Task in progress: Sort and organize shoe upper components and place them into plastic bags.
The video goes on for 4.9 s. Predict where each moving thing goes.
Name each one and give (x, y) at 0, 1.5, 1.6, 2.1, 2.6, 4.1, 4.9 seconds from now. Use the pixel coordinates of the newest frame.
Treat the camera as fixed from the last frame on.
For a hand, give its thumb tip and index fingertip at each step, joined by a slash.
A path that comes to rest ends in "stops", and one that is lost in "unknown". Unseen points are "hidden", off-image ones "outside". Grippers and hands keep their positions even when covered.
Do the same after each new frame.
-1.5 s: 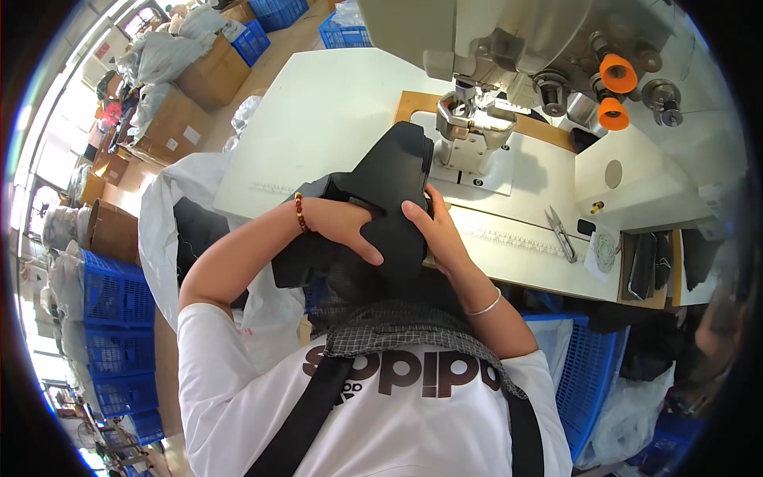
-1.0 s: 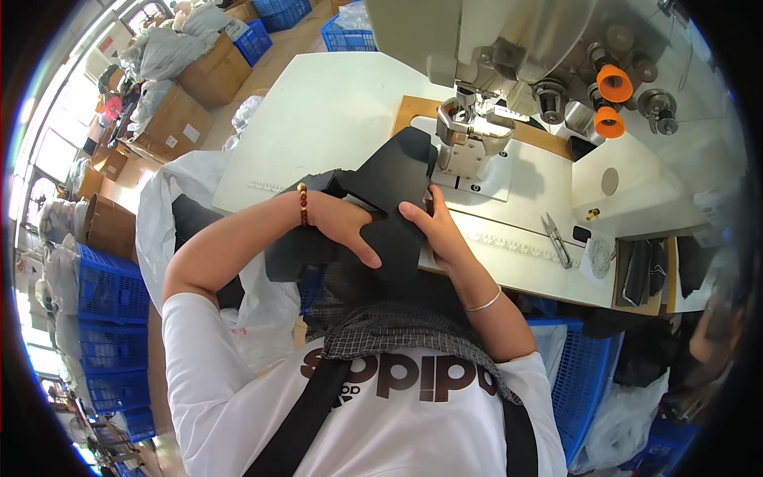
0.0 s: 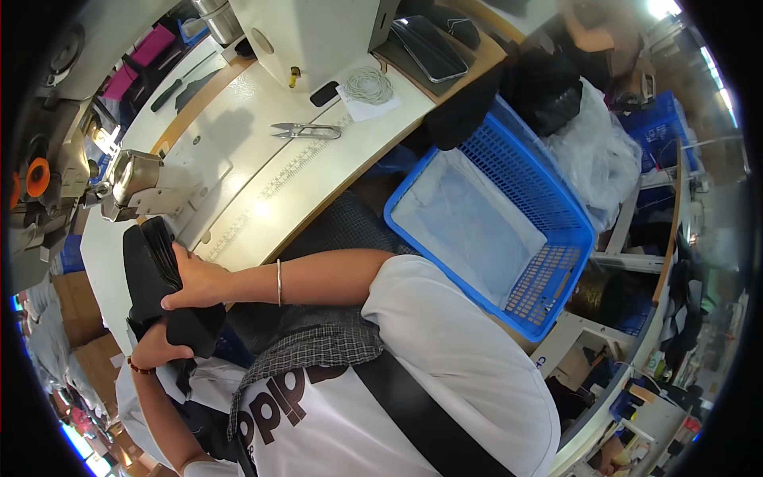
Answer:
stack of black shoe uppers: (167, 298) (184, 320) (184, 317) (182, 317) (175, 319) (137, 311) (152, 287)
left hand: (193, 358)/(184, 308) (185, 394)/(185, 362) (182, 384)/(183, 359) (180, 386)/(181, 362) (180, 390)/(181, 358) (174, 378)/(150, 361) (171, 375)/(127, 339)
right hand: (170, 308)/(182, 241) (185, 276)/(182, 247) (185, 275)/(182, 246) (177, 285)/(184, 239) (173, 284)/(183, 237) (185, 323)/(116, 262) (201, 289)/(176, 256)

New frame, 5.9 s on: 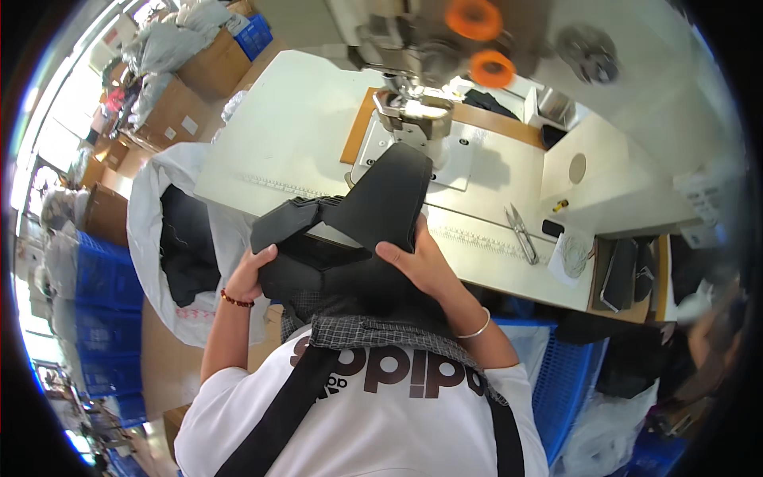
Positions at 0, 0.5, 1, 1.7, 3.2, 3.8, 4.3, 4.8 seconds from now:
stack of black shoe uppers: (355, 233) (357, 236) (343, 238) (443, 253) (449, 259) (454, 258) stops
metal thread snips: (522, 234) (522, 234) (522, 234) (522, 234) (522, 234) (522, 234) (536, 245) hidden
left hand: (273, 246)/(285, 230) (269, 230)/(290, 241) (267, 241)/(286, 235) (358, 279)/(382, 242) (414, 318)/(433, 273) (425, 294)/(443, 301) (419, 300)/(438, 296) (418, 298)/(435, 292)
right hand: (374, 248)/(401, 205) (396, 228)/(406, 199) (382, 241)/(404, 203) (510, 240)/(514, 186) (467, 213)/(442, 166) (482, 185)/(474, 179) (531, 253)/(541, 247) (533, 217)/(523, 210)

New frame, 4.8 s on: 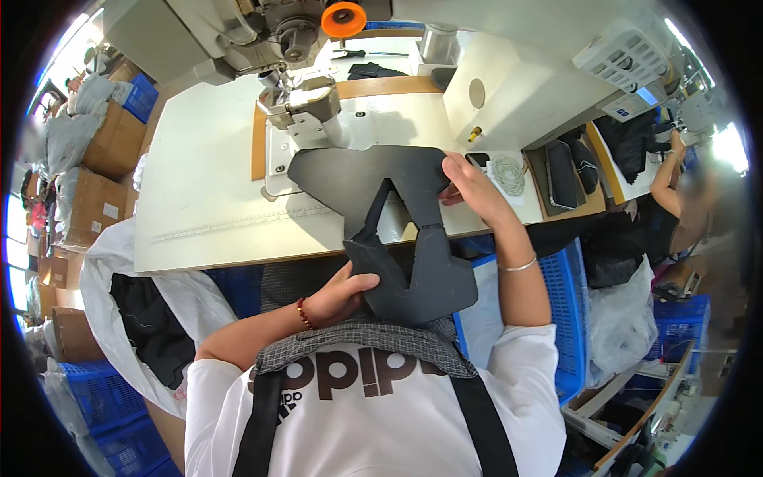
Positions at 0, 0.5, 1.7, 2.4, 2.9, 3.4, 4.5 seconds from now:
stack of black shoe uppers: (391, 227) (415, 228) (389, 183) (381, 176) stops
large white sack of black fabric pieces: (153, 320) (153, 320) (153, 320) (153, 320) (149, 342) (118, 343) (127, 352)
blue plastic crate: (236, 289) (236, 289) (236, 289) (236, 289) (236, 289) (215, 343) (198, 341)
left hand: (373, 277)/(388, 264) (395, 283)/(405, 262) (350, 203)/(361, 210) (294, 288)/(278, 268) (218, 376)/(219, 368) (118, 328)/(112, 322) (218, 353)/(207, 359)
right hand: (449, 154)/(439, 154) (465, 172)/(451, 175) (457, 143)/(446, 140) (488, 128)/(476, 132) (262, 311)/(249, 295) (203, 339)/(190, 333) (173, 315)/(177, 316)

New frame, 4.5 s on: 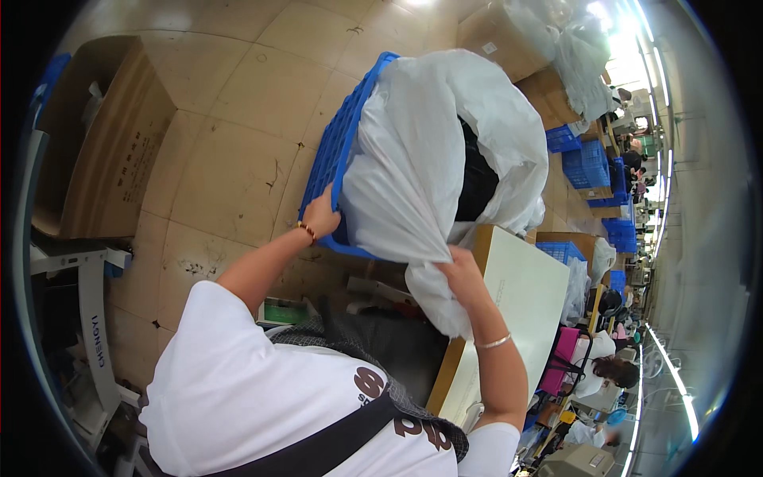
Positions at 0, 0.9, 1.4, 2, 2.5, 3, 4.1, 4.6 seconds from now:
large white sack of black fabric pieces: (444, 161) (525, 238) (459, 231) (462, 246) stops
blue plastic crate: (348, 167) (355, 282) stops
clear bag of dark parts with blue label: (527, 220) (527, 220) (527, 220) (527, 220) (517, 207) (548, 216) (574, 421) (552, 431)
clear bag of dark parts with white label: hidden hidden hidden (483, 202) (476, 184) (502, 186) (508, 367) (527, 374)
left hand: (332, 213)/(328, 182) (457, 217)/(484, 179) (440, 177)/(452, 158) (505, 201)/(496, 183) (497, 167)/(488, 158) (542, 148)/(540, 153) (527, 353)/(533, 346) (508, 373)/(529, 380)
right hand: (432, 259)/(424, 253) (352, 229)/(357, 222) (407, 300)/(423, 285) (424, 382)/(453, 369) (433, 382)/(446, 371) (422, 381)/(458, 368) (496, 397)/(515, 404) (473, 397)/(488, 403)

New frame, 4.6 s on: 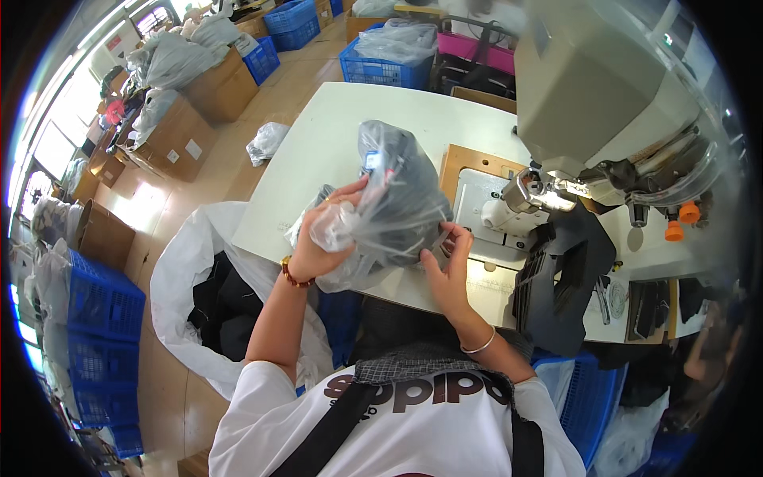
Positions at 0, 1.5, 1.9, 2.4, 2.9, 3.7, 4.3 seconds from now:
clear bag of dark parts with blue label: (403, 197) (449, 228) (452, 223) (439, 256) (426, 267) (418, 283) (422, 287)
clear bag of dark parts with white label: (328, 233) (347, 237) (347, 237) (334, 231) stops
left hand: (354, 236)/(368, 201) (411, 310)/(405, 309) (389, 292)/(390, 259) (353, 230)/(358, 218) (377, 268)/(368, 248) (374, 261)/(374, 243) (373, 267)/(377, 256)
right hand: (424, 254)/(442, 225) (455, 255)/(463, 208) (468, 248)/(454, 216) (430, 270)/(452, 233) (424, 301)/(447, 272) (394, 243)/(395, 234) (404, 230)/(410, 227)

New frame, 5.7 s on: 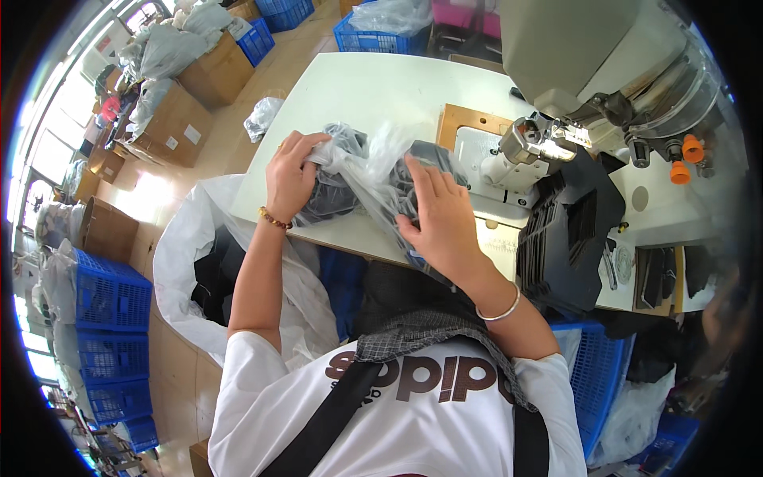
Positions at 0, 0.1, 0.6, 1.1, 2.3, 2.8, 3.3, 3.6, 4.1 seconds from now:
clear bag of dark parts with blue label: (427, 203) (423, 202) (426, 208) (412, 215) (412, 214) (414, 209) (417, 211) (432, 208) (487, 223)
clear bag of dark parts with white label: (327, 181) (325, 182) (324, 177) (331, 193) (336, 180) (322, 169) (304, 142) (306, 130) (306, 130)
left hand: (307, 162)/(328, 139) (311, 166)/(331, 144) (345, 174)/(343, 163) (326, 162)/(328, 171) (345, 186)/(357, 156) (275, 122)/(290, 117) (287, 91)/(290, 90) (417, 228)/(406, 168) (467, 277)/(475, 223)
right hand: (402, 217)/(412, 156) (405, 221)/(408, 175) (365, 203)/(375, 177) (375, 165)/(380, 149) (382, 178)/(386, 170) (444, 141)/(451, 117) (463, 163)/(464, 133) (481, 183)/(488, 158) (606, 310)/(626, 300)

